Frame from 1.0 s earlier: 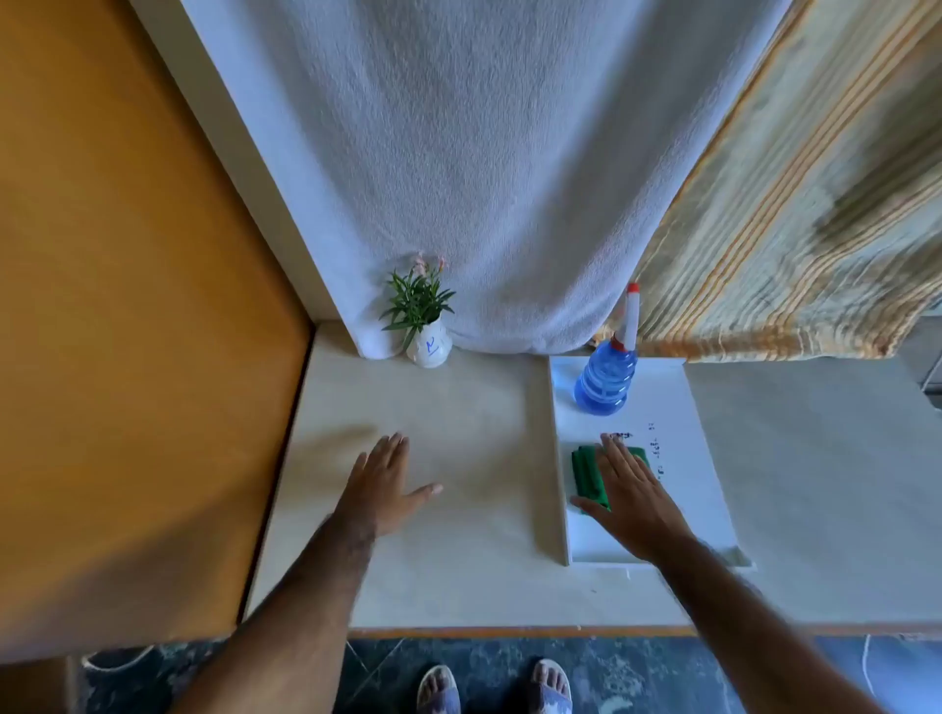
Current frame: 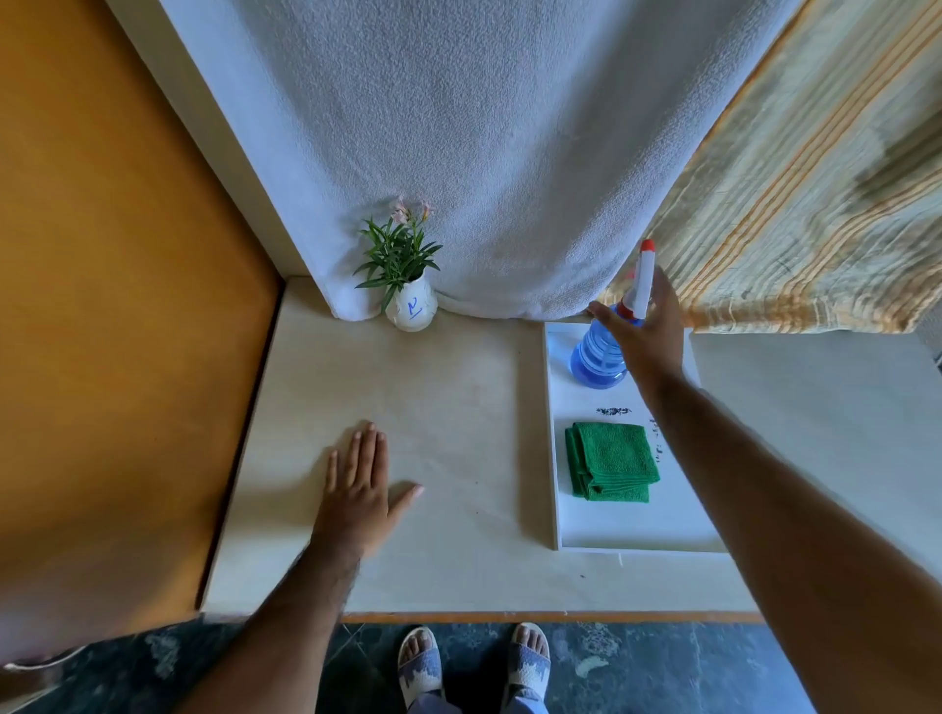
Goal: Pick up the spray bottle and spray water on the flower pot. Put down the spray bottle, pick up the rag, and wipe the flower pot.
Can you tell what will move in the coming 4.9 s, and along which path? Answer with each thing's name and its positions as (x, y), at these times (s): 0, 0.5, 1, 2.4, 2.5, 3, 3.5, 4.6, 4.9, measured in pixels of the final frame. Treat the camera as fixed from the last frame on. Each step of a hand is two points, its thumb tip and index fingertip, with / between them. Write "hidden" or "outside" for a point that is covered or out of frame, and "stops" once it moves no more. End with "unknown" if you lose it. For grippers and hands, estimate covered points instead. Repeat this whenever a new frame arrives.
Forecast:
blue spray bottle: (608, 342) (604, 339) (521, 345) (465, 399) (467, 400) (516, 340) (605, 325) (614, 333) (614, 333)
right hand: (592, 308)/(641, 279) (603, 295)/(619, 278) (500, 290)/(503, 283) (431, 350)/(430, 361) (432, 352)/(431, 362) (505, 288)/(505, 266) (600, 269)/(613, 279) (582, 514)/(594, 442) (619, 497)/(601, 445)

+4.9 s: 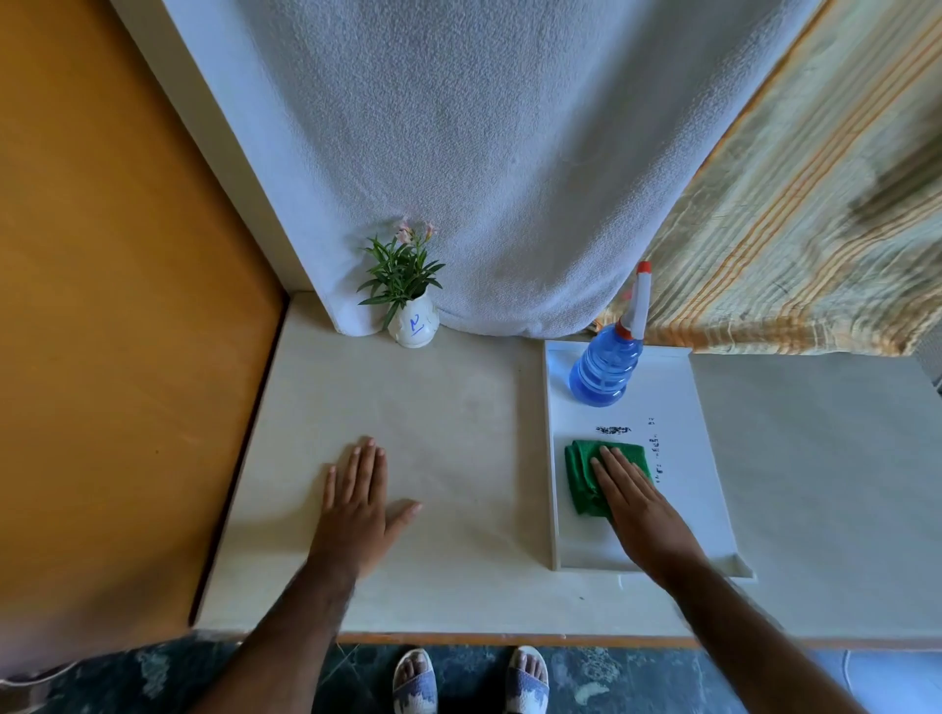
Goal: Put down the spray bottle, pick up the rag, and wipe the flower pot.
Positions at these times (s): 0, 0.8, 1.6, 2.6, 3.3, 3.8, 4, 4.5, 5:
folded green rag: (606, 477) (413, 338) (391, 338) (398, 334) (405, 334) (406, 336) (398, 336) (390, 335) (403, 358)
right hand: (617, 517)/(599, 464) (443, 362)/(427, 338) (423, 358)/(401, 340) (430, 354)/(408, 346) (440, 356)/(414, 347) (441, 359)/(415, 349) (439, 355)/(409, 343) (418, 352)/(396, 347) (444, 378)/(410, 354)

